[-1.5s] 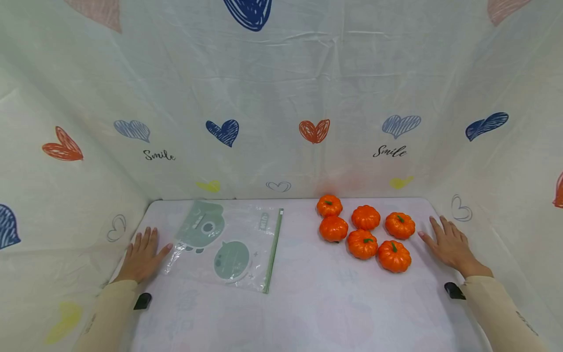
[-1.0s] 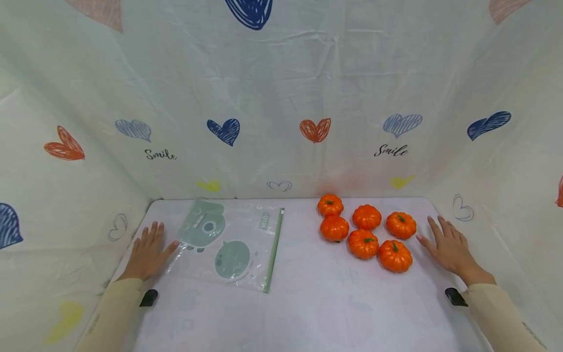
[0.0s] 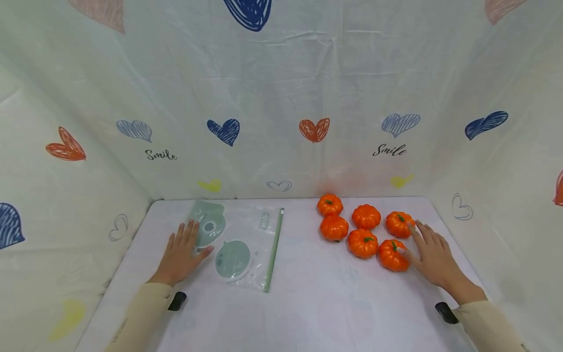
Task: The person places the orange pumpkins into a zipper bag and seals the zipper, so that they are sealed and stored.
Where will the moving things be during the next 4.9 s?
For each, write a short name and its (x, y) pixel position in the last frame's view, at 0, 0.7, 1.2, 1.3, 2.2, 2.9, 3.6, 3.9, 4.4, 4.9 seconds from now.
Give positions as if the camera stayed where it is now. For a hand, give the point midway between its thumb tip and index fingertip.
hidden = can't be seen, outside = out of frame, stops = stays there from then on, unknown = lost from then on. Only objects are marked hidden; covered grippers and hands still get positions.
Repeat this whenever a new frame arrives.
left hand: (199, 238) (221, 243) (245, 253) (249, 255) (273, 274) (270, 275) (261, 270) (259, 268) stops
right hand: (404, 241) (391, 253) (389, 258) (389, 259) (391, 260) (392, 260) (392, 260) (392, 260) (393, 261) (388, 253)

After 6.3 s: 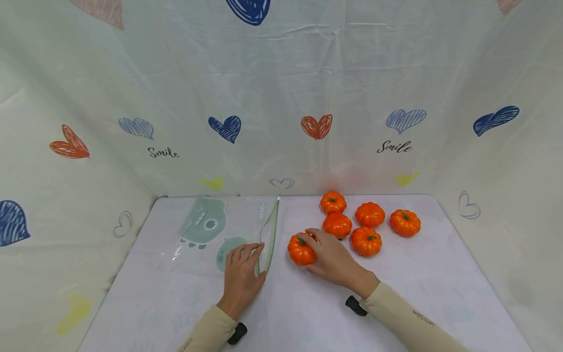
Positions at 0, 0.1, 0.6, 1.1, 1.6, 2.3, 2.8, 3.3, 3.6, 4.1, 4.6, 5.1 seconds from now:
small orange pumpkin: (303, 249) (300, 248) (293, 248) (288, 247) (284, 246) (278, 248) (275, 247) (271, 246) (271, 244) (261, 241) stops
right hand: (299, 254) (296, 254) (287, 253) (282, 252) (278, 249) (269, 250) (264, 249) (267, 247) (269, 246) (261, 244) (269, 243) (306, 239)

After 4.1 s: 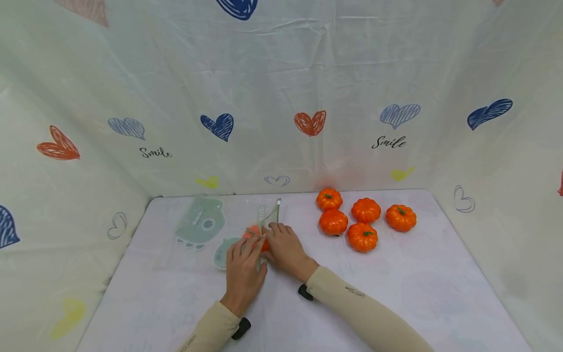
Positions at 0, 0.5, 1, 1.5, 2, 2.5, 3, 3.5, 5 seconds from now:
small orange pumpkin: (257, 240) (252, 240) (244, 241) stops
small orange pumpkin: (362, 238) (362, 238) (362, 238) (362, 238) (362, 238) (361, 237) (361, 237) (358, 238) (312, 238)
right hand: (257, 242) (265, 241) (302, 237) (334, 238) (355, 237) (360, 240) (361, 242) (358, 243) (310, 244)

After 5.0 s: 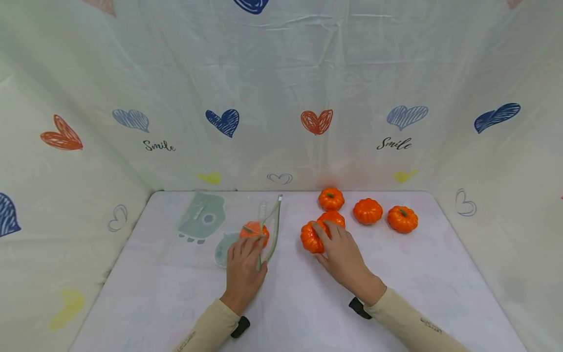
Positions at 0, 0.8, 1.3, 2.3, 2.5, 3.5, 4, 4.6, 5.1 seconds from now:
small orange pumpkin: (315, 238) (283, 244) (275, 243) (272, 241) (268, 242) (258, 240) stops
right hand: (312, 244) (278, 248) (266, 246) (273, 244) (270, 243) (265, 243) (270, 241) (314, 227) (328, 227)

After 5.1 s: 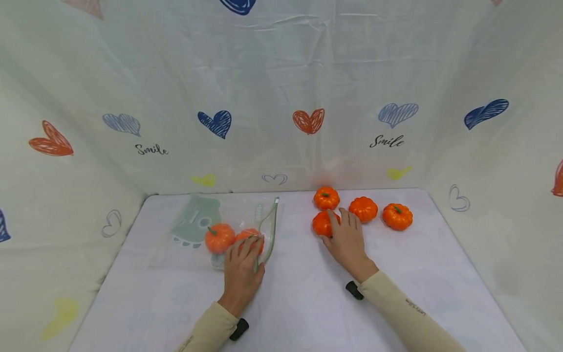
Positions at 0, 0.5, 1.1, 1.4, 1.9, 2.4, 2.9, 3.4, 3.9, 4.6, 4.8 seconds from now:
small orange pumpkin: (325, 224) (325, 223) (311, 229) (297, 231) (277, 238) (267, 238) (261, 240) (261, 239) (254, 240) (248, 241) (248, 241)
right hand: (324, 227) (324, 228) (310, 232) (296, 236) (274, 242) (262, 242) (258, 243) (267, 241) (261, 242) (273, 235) (289, 226)

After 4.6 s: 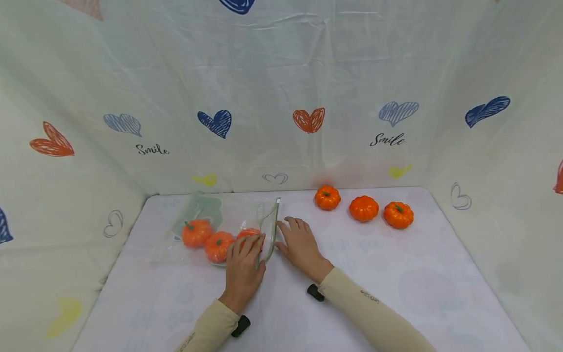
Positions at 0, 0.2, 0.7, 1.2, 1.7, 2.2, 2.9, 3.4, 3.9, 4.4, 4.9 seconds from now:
small orange pumpkin: (327, 198) (327, 198) (327, 198) (326, 197) (325, 196) (322, 200) (320, 201) (314, 208) (298, 222) (282, 237) (276, 244)
right hand: (274, 235) (290, 225) (317, 211) (318, 207) (319, 202) (317, 206) (315, 204) (309, 212) (294, 227) (278, 241) (270, 249)

